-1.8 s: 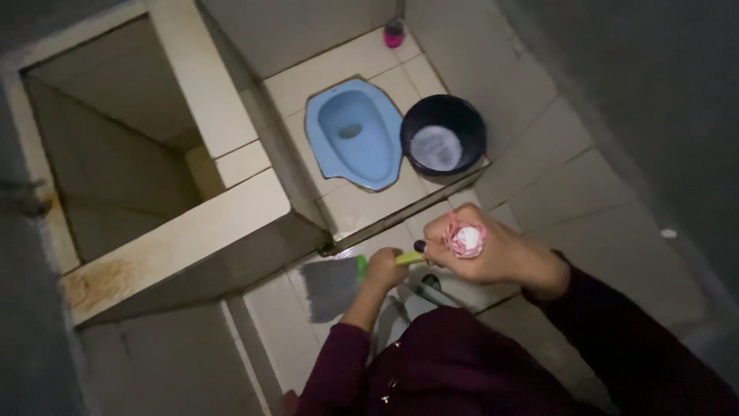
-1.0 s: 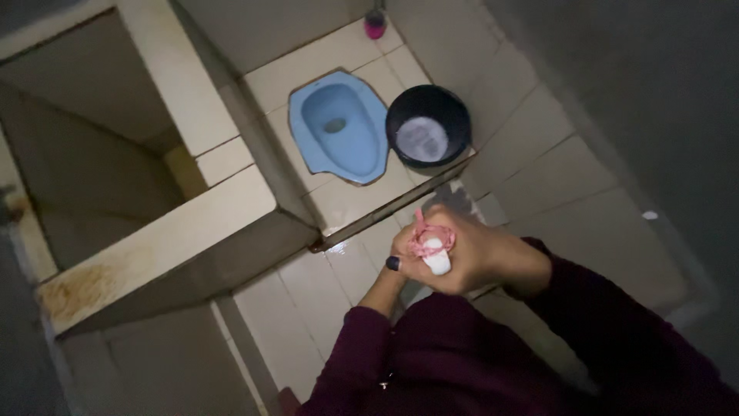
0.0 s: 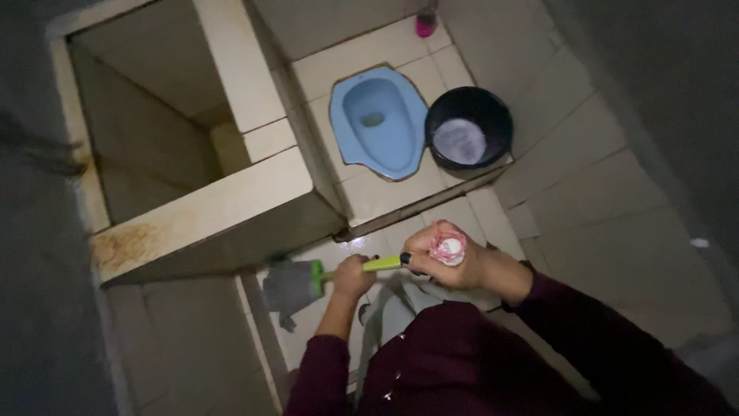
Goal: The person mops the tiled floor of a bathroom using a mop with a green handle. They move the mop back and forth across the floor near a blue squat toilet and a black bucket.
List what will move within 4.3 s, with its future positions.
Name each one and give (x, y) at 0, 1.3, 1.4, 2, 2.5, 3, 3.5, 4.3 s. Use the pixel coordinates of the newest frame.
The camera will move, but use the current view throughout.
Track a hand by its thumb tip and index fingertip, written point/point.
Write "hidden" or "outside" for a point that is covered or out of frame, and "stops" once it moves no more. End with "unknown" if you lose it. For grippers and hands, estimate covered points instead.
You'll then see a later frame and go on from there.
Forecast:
mop with green handle and grey head: (374, 265) (393, 267) (369, 275) (365, 264) (439, 235) (434, 238) (332, 267) (440, 238)
left hand: (375, 261)/(370, 264) (394, 272)/(389, 266) (373, 274)/(367, 271) (368, 270)/(359, 265) (477, 253)/(475, 246) (444, 255)/(443, 244) (333, 271)/(328, 265) (456, 243)/(452, 239)
right hand: (407, 262)/(425, 270) (413, 287)/(439, 282) (406, 283)/(429, 282) (427, 250)/(453, 262) (440, 271)/(455, 271) (405, 282)/(419, 278) (389, 262)/(413, 269) (453, 247)/(486, 248)

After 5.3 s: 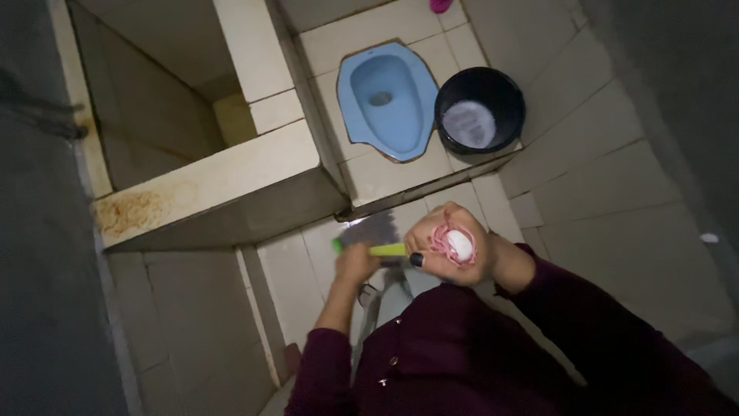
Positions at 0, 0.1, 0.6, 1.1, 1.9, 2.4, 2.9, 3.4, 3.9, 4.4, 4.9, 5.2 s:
mop with green handle and grey head: (379, 251) (360, 254) (368, 251) (440, 221) (400, 243) (359, 248) (445, 225) (476, 223) (399, 247) (342, 255) (434, 239) (468, 224)
left hand: (376, 258)/(376, 248) (362, 261)/(354, 256) (365, 253)/(359, 251) (479, 229)/(477, 219) (402, 251)/(394, 244) (351, 249)/(346, 251) (442, 230)/(437, 223) (493, 248)/(489, 237) (406, 256)/(391, 249) (339, 250)/(329, 257) (430, 242)/(425, 235) (492, 239)/(488, 228)
right hand: (418, 260)/(445, 257) (412, 252)/(440, 252) (449, 236)/(464, 222) (471, 237)/(500, 231) (419, 263)/(442, 252) (472, 221)/(490, 230) (495, 230)/(529, 224) (443, 270)/(450, 260) (430, 261)/(449, 258) (440, 239)/(466, 242) (485, 249)/(516, 248) (480, 290)/(492, 278)

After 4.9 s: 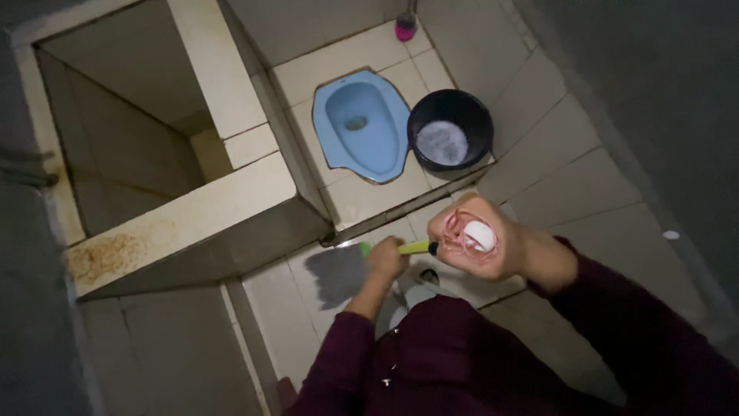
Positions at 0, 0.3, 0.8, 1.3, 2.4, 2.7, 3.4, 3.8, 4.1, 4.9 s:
mop with green handle and grey head: (406, 248) (434, 230) (406, 260) (321, 282) (428, 253) (421, 257) (315, 281) (329, 271) (382, 251) (396, 264)
left hand: (409, 252)/(403, 246) (465, 242)/(460, 231) (416, 263)/(411, 253) (323, 282)/(318, 279) (462, 250)/(459, 240) (438, 263)/(434, 254) (316, 284)/(313, 282) (328, 273)/(325, 271) (389, 254)/(381, 247) (429, 260)/(418, 251)
right hand: (442, 252)/(469, 247) (437, 290)/(446, 277) (389, 315)/(388, 298) (376, 282)/(404, 276) (417, 293)/(421, 277) (388, 304)/(396, 294) (370, 278)/(392, 274) (402, 254)/(418, 249) (400, 264)/(427, 253) (357, 318)/(367, 306)

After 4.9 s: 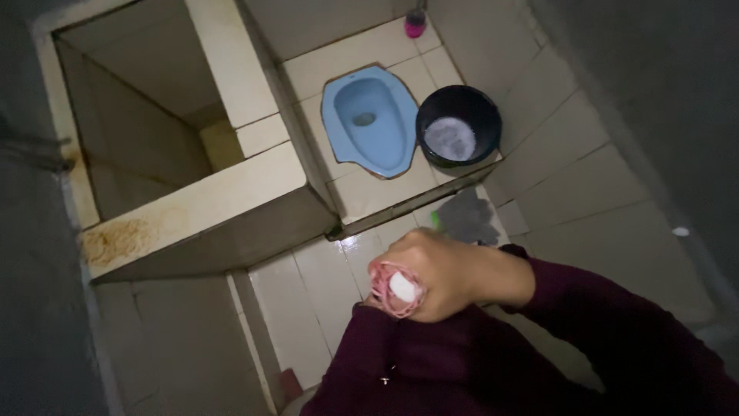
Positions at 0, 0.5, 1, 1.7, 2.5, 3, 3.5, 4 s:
mop with green handle and grey head: (413, 260) (338, 276) (360, 259) (448, 232) (351, 269) (356, 267) (422, 239) (430, 247)
left hand: (444, 259)/(432, 250) (339, 280)/(331, 276) (363, 264)/(355, 261) (478, 240)/(469, 235) (352, 275)/(341, 275) (357, 267)/(350, 271) (466, 246)/(460, 238) (449, 264)/(443, 255)
right hand: (381, 309)/(390, 296) (394, 292)/(409, 283) (430, 242)/(460, 242) (444, 241)/(445, 233) (389, 266)/(409, 258) (432, 241)/(464, 243) (452, 250)/(467, 248) (418, 271)/(414, 248)

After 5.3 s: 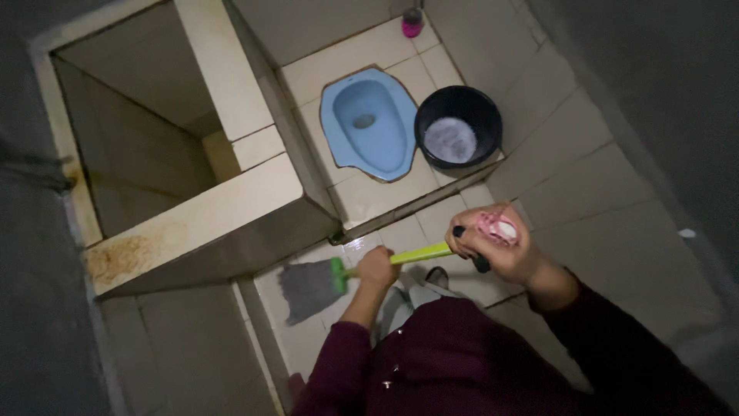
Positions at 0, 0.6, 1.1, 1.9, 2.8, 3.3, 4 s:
mop with green handle and grey head: (400, 258) (460, 257) (400, 285) (342, 319) (425, 305) (305, 360) (279, 403)
left hand: (400, 260)/(393, 260) (486, 270)/(480, 264) (419, 279)/(415, 276) (357, 309)/(352, 313) (452, 295)/(451, 291) (341, 333)/(343, 333) (307, 363)/(308, 373)
right hand: (464, 234)/(476, 252) (435, 305)/(432, 284) (422, 323)/(437, 311) (403, 323)/(427, 336) (403, 361)/(429, 367) (295, 413)/(333, 410) (246, 412)/(265, 386)

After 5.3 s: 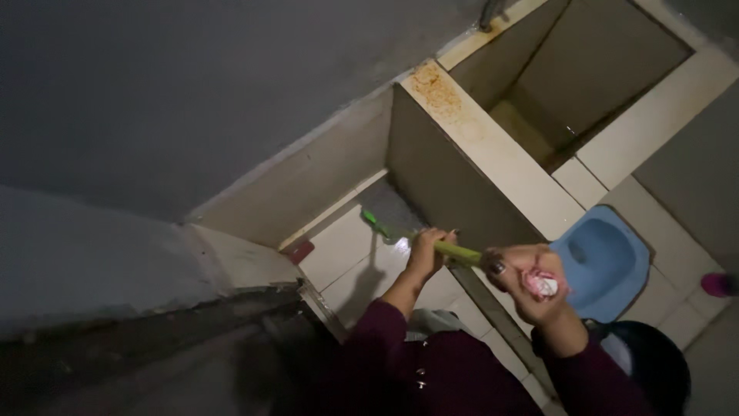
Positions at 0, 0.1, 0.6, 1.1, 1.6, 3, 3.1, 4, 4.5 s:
mop with green handle and grey head: (446, 248) (443, 242) (440, 231) (419, 250) (468, 214) (443, 236) (453, 227) (444, 232) (427, 245)
left hand: (452, 235)/(449, 241) (446, 245)/(449, 237) (436, 248)/(438, 232) (417, 255)/(415, 259) (458, 223)/(459, 223) (435, 243)/(433, 246) (446, 239)/(442, 241) (442, 236)/(437, 242) (421, 248)/(420, 250)
right hand: (498, 266)/(515, 283) (507, 259)/(524, 276) (528, 215)/(538, 225) (492, 219)/(497, 223) (567, 183)/(589, 200) (527, 202)/(525, 201) (538, 198)/(550, 219) (523, 216)/(543, 218) (508, 229)/(529, 220)

